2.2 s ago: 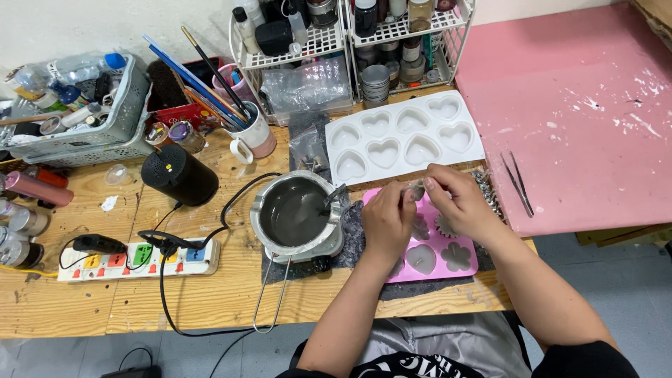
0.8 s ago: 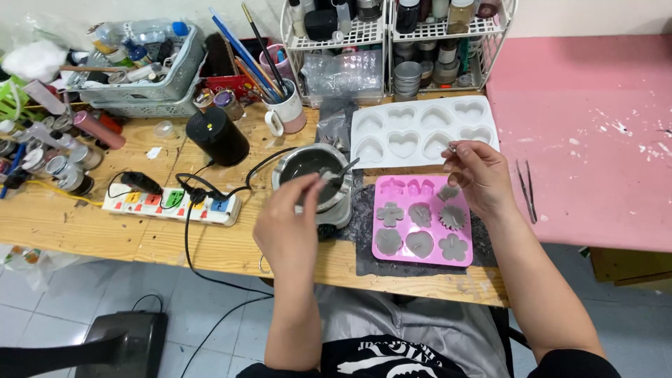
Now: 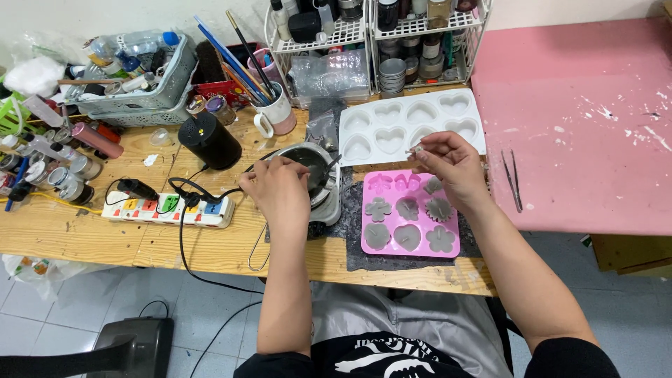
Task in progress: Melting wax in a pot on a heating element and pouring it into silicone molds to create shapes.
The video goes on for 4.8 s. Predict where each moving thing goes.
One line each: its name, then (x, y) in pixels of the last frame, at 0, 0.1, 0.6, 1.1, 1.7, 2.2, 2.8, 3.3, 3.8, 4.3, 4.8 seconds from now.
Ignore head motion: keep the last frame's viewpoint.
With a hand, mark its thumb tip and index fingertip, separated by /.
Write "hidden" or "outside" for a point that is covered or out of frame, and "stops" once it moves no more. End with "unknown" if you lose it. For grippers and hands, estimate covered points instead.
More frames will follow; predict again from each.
small wick with metal tab: (413, 150) (412, 152) (417, 161) (415, 161) (404, 158) (398, 159) (397, 162) (396, 163) (399, 162) (401, 160) (401, 166)
left hand: (306, 175)/(305, 171) (307, 169)/(303, 162) (412, 177)/(413, 155) (412, 168)/(411, 158) (398, 163)/(401, 156) (396, 165)/(395, 156) (395, 167)/(393, 159) (394, 168)/(397, 161) (395, 167)/(395, 161) (399, 167)/(393, 163) (399, 173)/(395, 170)
right hand: (423, 154)/(424, 140) (423, 155)/(423, 146) (427, 163)/(426, 154) (422, 168)/(422, 158) (410, 168)/(419, 164) (404, 166)/(410, 156) (400, 168)/(402, 159) (399, 172)/(401, 164) (399, 171)/(401, 163) (399, 169)/(404, 160) (402, 175)/(404, 167)

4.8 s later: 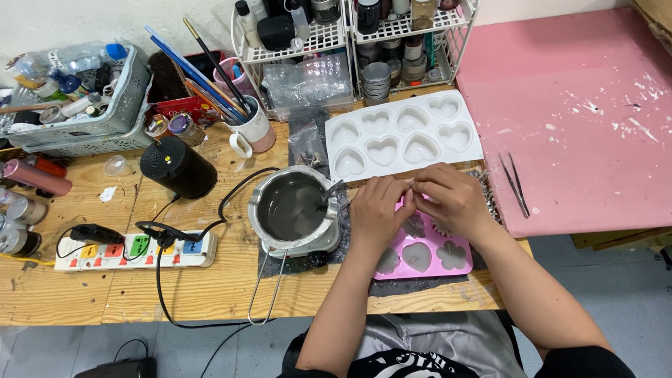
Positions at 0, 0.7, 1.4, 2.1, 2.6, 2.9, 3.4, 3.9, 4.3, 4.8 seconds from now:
small wick with metal tab: (412, 185) (415, 191) (422, 185) (426, 187) (424, 207) (424, 211) (423, 213) (411, 206) (415, 206) (417, 195)
left hand: (410, 192)/(405, 189) (406, 192)/(408, 196) (292, 210)/(287, 206) (316, 203)/(308, 191) (420, 223)/(418, 210) (423, 222)/(420, 212) (394, 217)/(390, 210) (372, 224)/(369, 207) (411, 215)/(414, 196) (410, 210)/(411, 194)
right hand: (413, 194)/(417, 186) (420, 200)/(419, 193) (425, 192)/(426, 188) (429, 192)/(426, 189) (424, 210)/(414, 210) (428, 211)/(416, 209) (430, 212)/(423, 221) (420, 208)/(415, 212) (426, 211)/(416, 202) (428, 194)/(424, 189)

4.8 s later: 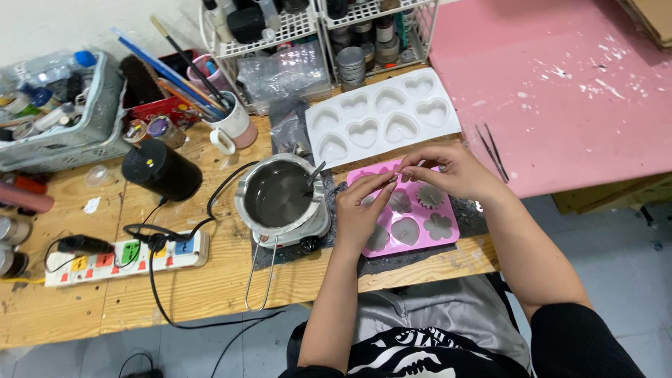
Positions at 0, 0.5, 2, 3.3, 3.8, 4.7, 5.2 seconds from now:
small wick with metal tab: (398, 173) (440, 174) (476, 163) hidden hidden hidden hidden
gray clover-shaped wax piece: (371, 205) (371, 205) (371, 205) (371, 205) (371, 205) (371, 205) (383, 193)
left hand: (393, 188)/(392, 173) (417, 192)/(415, 167) (483, 208)/(466, 176) (489, 199)/(467, 173) (478, 220)/(466, 188) (370, 240)/(358, 219) (378, 211)/(367, 194)
right hand: (409, 171)/(405, 167) (445, 183)/(444, 173) (480, 170)/(483, 165) (484, 161)/(487, 154) (483, 163)/(486, 157) (370, 218)/(367, 189) (389, 195)/(385, 183)

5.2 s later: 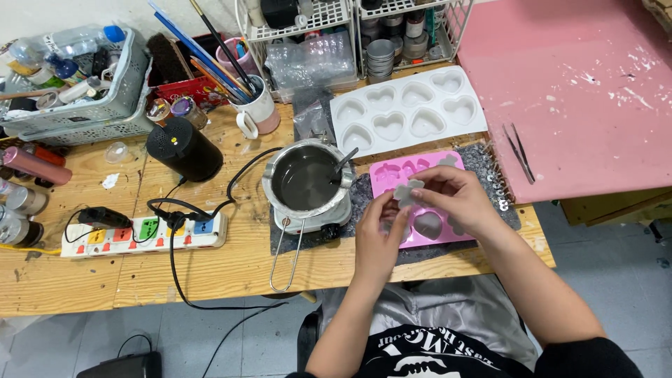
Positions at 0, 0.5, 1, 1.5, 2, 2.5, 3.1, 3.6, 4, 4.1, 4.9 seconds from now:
gray clover-shaped wax piece: (408, 193) (432, 175) (434, 171) (444, 165) (453, 162) (448, 171) (450, 171) (444, 172) (445, 165) (445, 167) (440, 172)
left hand: (407, 210)/(395, 192) (399, 225)/(391, 205) (405, 229)/(401, 222) (320, 187)/(319, 175) (411, 201)/(408, 189) (407, 183)/(396, 181) (410, 190)/(402, 179) (411, 190)/(407, 190) (389, 194)/(384, 185) (332, 185)/(329, 172) (417, 162)/(397, 136)
right hand: (417, 195)/(413, 182) (445, 175)/(446, 163) (449, 172)/(448, 161) (461, 164)/(459, 156) (474, 162)/(474, 152) (471, 166)/(471, 157) (469, 165)/(468, 156) (461, 165)/(461, 157) (462, 165)/(463, 155) (461, 166)/(464, 155) (432, 166)/(429, 154)

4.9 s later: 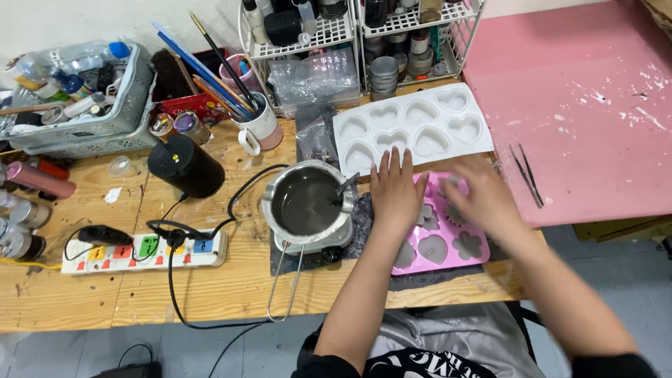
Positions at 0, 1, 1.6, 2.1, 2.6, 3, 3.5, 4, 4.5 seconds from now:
left hand: (426, 178)/(406, 151) (434, 186)/(403, 160) (433, 187)/(403, 162) (436, 186)/(402, 160) (434, 176)/(396, 151) (436, 185)/(398, 161) (434, 185)/(398, 161) (435, 185)/(398, 164) (432, 172)/(395, 153)
right hand: (442, 184)/(440, 171) (384, 147)/(382, 139) (380, 143)/(382, 141) (364, 123)/(364, 118) (351, 108)/(350, 103) (371, 107)/(367, 98) (378, 105)/(380, 101) (384, 96)/(390, 101) (384, 96)/(386, 104)

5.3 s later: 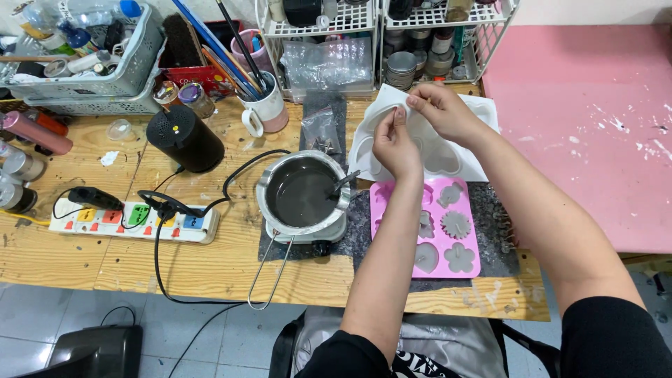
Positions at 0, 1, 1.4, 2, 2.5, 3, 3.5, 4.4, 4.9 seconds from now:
left hand: (399, 110)/(399, 108) (413, 119)/(391, 109) (446, 204)/(428, 181) (445, 191)/(429, 168) (445, 197)/(427, 173) (445, 196)/(425, 172) (447, 197)/(425, 172) (450, 206)/(431, 179) (448, 232)/(435, 197)
right hand: (408, 100)/(409, 109) (400, 97)/(399, 94) (438, 105)/(429, 92) (477, 119)/(490, 95) (475, 111)/(472, 93) (479, 103)/(477, 87) (470, 135)/(457, 123) (335, 167)/(327, 156) (449, 104)/(448, 86)

